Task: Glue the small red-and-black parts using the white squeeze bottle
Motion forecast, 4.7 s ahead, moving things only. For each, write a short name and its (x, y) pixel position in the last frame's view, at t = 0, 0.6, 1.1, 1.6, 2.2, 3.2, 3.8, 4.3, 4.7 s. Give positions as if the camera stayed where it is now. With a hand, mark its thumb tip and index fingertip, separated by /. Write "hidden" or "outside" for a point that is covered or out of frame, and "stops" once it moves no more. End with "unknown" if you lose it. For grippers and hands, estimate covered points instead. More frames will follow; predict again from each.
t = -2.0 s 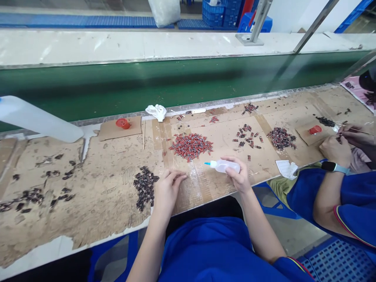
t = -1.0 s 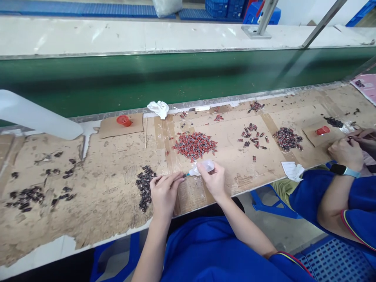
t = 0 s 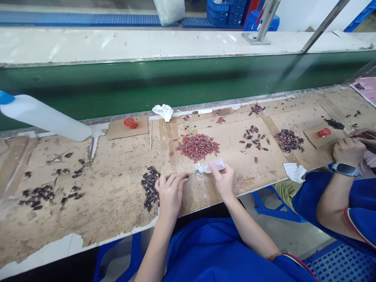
small white squeeze bottle with blue tip: (211, 167) (212, 157) stops
small black part: (186, 176) (164, 177) (164, 176) (156, 177) (177, 179) (191, 182) (199, 177) (243, 152) hidden
small red part: hidden hidden hidden hidden (179, 177) (193, 182) (200, 176) (244, 152) hidden
left hand: (183, 177)/(186, 175) (162, 181)/(165, 178) (161, 178)/(162, 175) (152, 181)/(154, 178) (174, 182)/(175, 178) (190, 188)/(190, 183) (198, 182)/(199, 177) (184, 179)/(185, 170) (167, 185)/(172, 189)
right hand: (208, 163)/(209, 166) (172, 149)/(169, 151) (165, 153)/(165, 152) (157, 151)/(154, 154) (186, 174)/(177, 180) (199, 184)/(192, 189) (202, 179)/(200, 174) (243, 155)/(241, 154) (209, 154)/(218, 152)

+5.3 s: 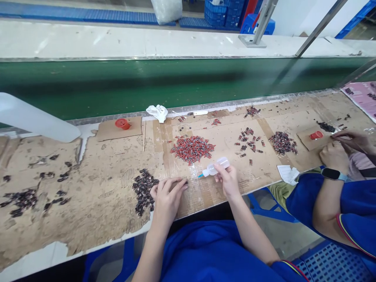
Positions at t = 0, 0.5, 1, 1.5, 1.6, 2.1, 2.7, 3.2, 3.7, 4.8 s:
small white squeeze bottle with blue tip: (215, 168) (204, 174) (205, 174) (204, 175) (206, 174) (209, 174) stops
small black part: (186, 182) (185, 183) (186, 183) (185, 183) (185, 183) (173, 183) (183, 182) (184, 177) (185, 177) hidden
small red part: hidden hidden hidden hidden hidden hidden (212, 147) (188, 174) (187, 177) hidden
left hand: (183, 185)/(186, 181) (182, 185)/(182, 180) (182, 185)/(183, 184) (182, 185)/(182, 184) (181, 184)/(182, 183) (169, 186)/(172, 184) (180, 185)/(182, 182) (182, 181)/(183, 176) (184, 182)/(183, 178) (169, 182)/(173, 180)
right hand: (213, 164)/(215, 173) (200, 173)/(203, 177) (201, 173)/(203, 176) (200, 173)/(204, 177) (203, 172)/(205, 176) (217, 156)/(217, 155) (214, 148)/(212, 149) (189, 173)/(186, 174) (188, 177)/(183, 179) (233, 159)/(233, 151)

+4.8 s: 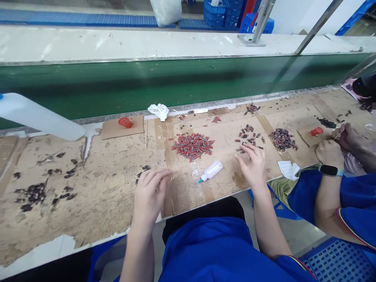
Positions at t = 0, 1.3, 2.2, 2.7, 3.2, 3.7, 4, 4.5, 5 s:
small white squeeze bottle with blue tip: (211, 171) (202, 170) (199, 171) (206, 169) (215, 161) stops
small black part: hidden (183, 178) (183, 179) (182, 179) (179, 177) (183, 176) (184, 170) (187, 170) (188, 173)
small red part: hidden hidden hidden hidden hidden hidden (200, 156) (190, 167) (190, 172)
left hand: (172, 177)/(175, 175) (180, 182)/(182, 179) (180, 181)/(181, 180) (179, 180)/(181, 178) (175, 179)/(177, 179) (181, 179)/(182, 177) (183, 174)/(183, 172) (186, 175)/(188, 170) (186, 177)/(190, 173)
right hand: (234, 155)/(234, 147) (198, 170)/(201, 172) (196, 170)/(198, 173) (200, 169)/(205, 173) (214, 145)/(211, 142) (216, 140)/(213, 141) (199, 155)/(200, 157) (188, 164)/(193, 171) (186, 167)/(194, 174)

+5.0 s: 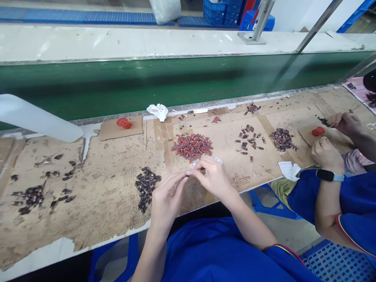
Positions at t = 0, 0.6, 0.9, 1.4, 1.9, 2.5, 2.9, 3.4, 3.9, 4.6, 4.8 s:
small white squeeze bottle with blue tip: (215, 163) (215, 163) (215, 163) (215, 163) (211, 170) (219, 166) (205, 171) (200, 173) (201, 173) (208, 168) (209, 173)
small black part: (188, 175) (190, 175) (190, 176) (201, 175) hidden hidden hidden hidden hidden hidden hidden
small red part: (190, 174) (191, 175) (192, 176) (202, 174) hidden hidden hidden hidden hidden hidden hidden
left hand: (186, 179)/(190, 175) (189, 178)/(189, 175) (191, 178)/(189, 176) (197, 179)/(194, 168) (151, 180)/(164, 176) (182, 179)/(184, 178) (177, 180)/(177, 175) (178, 180)/(178, 178) (179, 179)/(179, 181) (178, 180)/(181, 179) (174, 179)/(178, 179)
right hand: (186, 169)/(194, 176) (189, 172)/(191, 178) (192, 177)/(190, 179) (205, 171)/(204, 174) (215, 172)/(209, 163) (219, 163)/(218, 162) (197, 170)/(203, 171) (193, 172)/(197, 176) (196, 171)/(198, 175) (203, 168)/(206, 165) (204, 165)/(209, 159)

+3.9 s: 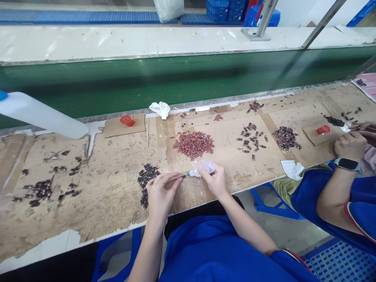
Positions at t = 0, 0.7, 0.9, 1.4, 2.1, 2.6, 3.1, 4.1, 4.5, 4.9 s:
small white squeeze bottle with blue tip: (202, 170) (209, 165) (210, 170) (210, 181) (210, 181) (210, 181) (210, 181) (224, 165) (216, 165) (209, 170)
small black part: (183, 176) (184, 176) (179, 175) (175, 172) (176, 166) (177, 164) hidden hidden hidden hidden
small red part: hidden hidden hidden (192, 156) (179, 164) (179, 163) hidden hidden hidden hidden
left hand: (181, 176)/(180, 178) (179, 177)/(182, 177) (175, 176)/(180, 177) (171, 175)/(174, 172) (174, 168)/(177, 166) (178, 167)/(178, 165) (198, 172)/(186, 158) (167, 174)/(177, 172) (188, 178)/(190, 178) (187, 179)/(187, 176)
right hand: (197, 168)/(199, 172) (204, 166)/(207, 163) (205, 162)/(211, 157) (190, 158)/(191, 161) (179, 164)/(175, 165) (179, 163)/(176, 164) (193, 145)/(189, 148) (219, 170)/(219, 164) (210, 165)/(211, 167) (203, 169)/(207, 175)

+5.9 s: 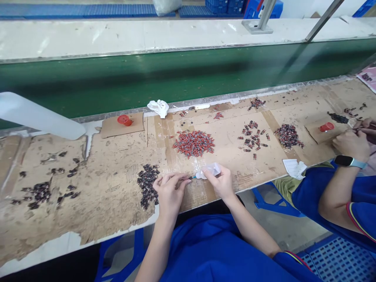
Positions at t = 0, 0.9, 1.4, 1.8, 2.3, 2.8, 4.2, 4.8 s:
small white squeeze bottle with blue tip: (207, 171) (210, 179) (203, 175) (177, 165) (173, 164) (173, 164) (173, 164) (190, 161)
small black part: (190, 178) (186, 179) (190, 174) (193, 169) (195, 166) (197, 168) hidden hidden
small red part: hidden hidden hidden (211, 149) (199, 165) (199, 166) hidden hidden
left hand: (187, 178)/(187, 177) (185, 183)/(187, 181) (208, 183)/(214, 180) (189, 172)/(192, 170) (193, 170)/(194, 165) (195, 171)/(194, 168) (153, 169)/(160, 168) (158, 170)/(160, 173)
right hand: (203, 169)/(206, 175) (210, 149)/(210, 152) (219, 151)/(215, 146) (211, 152)/(207, 150) (199, 167)/(197, 165) (198, 169)/(195, 169) (208, 157)/(204, 146) (189, 170)/(190, 158)

